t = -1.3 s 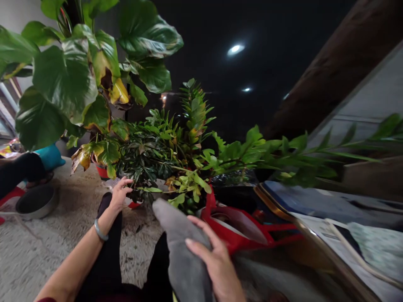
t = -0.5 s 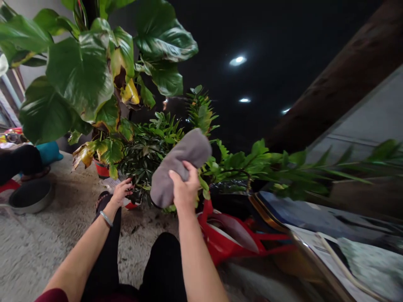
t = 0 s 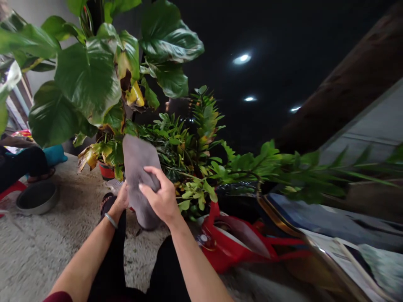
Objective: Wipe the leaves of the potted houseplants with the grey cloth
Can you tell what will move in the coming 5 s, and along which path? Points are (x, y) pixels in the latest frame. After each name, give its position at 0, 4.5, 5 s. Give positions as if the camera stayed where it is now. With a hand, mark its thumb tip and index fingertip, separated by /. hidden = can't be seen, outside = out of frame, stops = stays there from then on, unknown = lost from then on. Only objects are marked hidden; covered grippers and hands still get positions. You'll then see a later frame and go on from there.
grey cloth with yellow underside: (142, 180) (118, 176) (115, 164)
right hand: (142, 186)/(141, 171) (120, 173)/(121, 164) (118, 168)/(118, 159)

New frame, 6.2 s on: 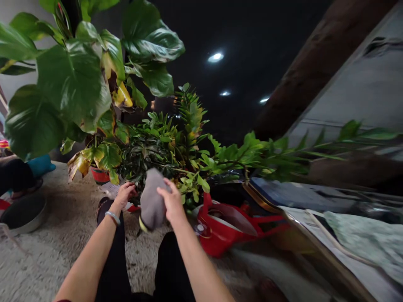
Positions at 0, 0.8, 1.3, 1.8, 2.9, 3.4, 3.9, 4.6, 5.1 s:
grey cloth with yellow underside: (152, 200) (190, 253) (184, 240) (189, 219) (227, 219) (227, 241) (226, 272) (223, 241) (192, 248)
left hand: (136, 186)/(135, 184) (138, 187)/(137, 185) (155, 201)/(156, 196) (154, 202)/(153, 196) (157, 206)/(155, 200) (155, 205)/(154, 200) (155, 204)/(154, 199) (157, 206)/(156, 201) (136, 193)/(133, 185)
right hand: (160, 188)/(163, 179) (199, 245)/(203, 227) (196, 222)/(200, 212) (202, 210)/(203, 206) (233, 215)/(234, 205) unknown

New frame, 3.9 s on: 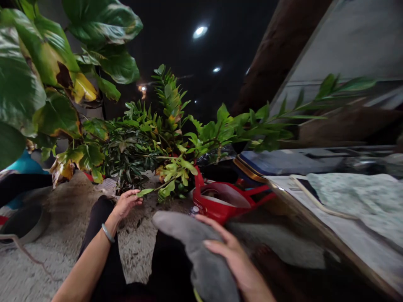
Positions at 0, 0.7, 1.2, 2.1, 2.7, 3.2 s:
grey cloth with yellow underside: (201, 252) (191, 223) (168, 234) (130, 182) (119, 170) (116, 179)
left hand: (139, 197)/(139, 192) (141, 198)/(141, 194) (119, 190)/(116, 182) (121, 190)/(121, 181) (112, 181)/(110, 175) (113, 183)/(112, 177)
right hand: (208, 239)/(205, 218) (196, 210)/(196, 189) (166, 216)/(168, 202) (129, 181)/(132, 170) (118, 175)/(120, 165) (115, 178)/(116, 166)

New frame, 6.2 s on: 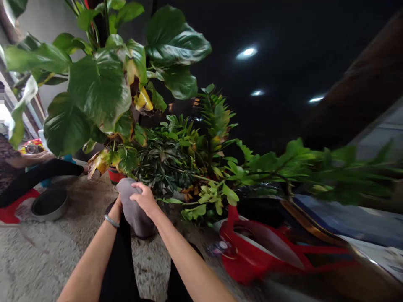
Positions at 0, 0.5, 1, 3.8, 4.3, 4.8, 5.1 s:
grey cloth with yellow underside: (136, 208) (132, 185) (150, 184) (186, 264) (326, 277) (306, 300) (226, 250)
right hand: (132, 194)/(131, 185) (131, 184)/(132, 174) (148, 184)/(149, 173) (195, 249)/(186, 226) (366, 280)/(353, 261) (326, 283)/(315, 263) (249, 240)/(245, 227)

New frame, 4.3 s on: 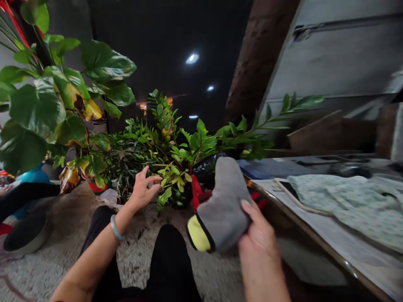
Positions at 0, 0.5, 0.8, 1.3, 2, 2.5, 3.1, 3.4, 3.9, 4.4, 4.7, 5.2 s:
grey cloth with yellow underside: (222, 208) (216, 228) (171, 215) (172, 223) (174, 234) (165, 229) (166, 228) (205, 223) (188, 236) (138, 234) (130, 170) (143, 173)
left hand: (158, 186)/(161, 180) (150, 193)/(151, 189) (151, 197)/(155, 197) (150, 196)/(152, 195) (146, 196)/(148, 191) (147, 196)/(149, 191) (149, 199)/(151, 195) (150, 200)/(152, 196) (122, 196)/(121, 190) (122, 196)/(122, 189) (116, 188)/(119, 189) (112, 187)/(118, 187)
right hand: (232, 200)/(233, 192) (220, 212)/(221, 203) (182, 201)/(183, 194) unknown

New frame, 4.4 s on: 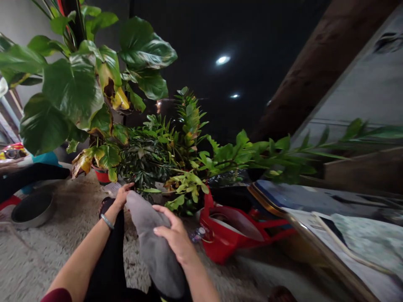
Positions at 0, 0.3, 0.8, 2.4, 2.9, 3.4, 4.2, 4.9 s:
grey cloth with yellow underside: (156, 243) (153, 169) (167, 176) (132, 183) (128, 211) (141, 224) (167, 174) (214, 207)
left hand: (133, 192)/(134, 186) (128, 183)/(131, 185) (124, 181)/(130, 183) unknown
right hand: (157, 224)/(155, 204) (152, 178)/(157, 163) (167, 184)/(169, 168) (135, 176)/(131, 165) (128, 198)/(121, 187) (146, 210)/(142, 197) (163, 174)/(169, 165) (224, 200)/(225, 195)

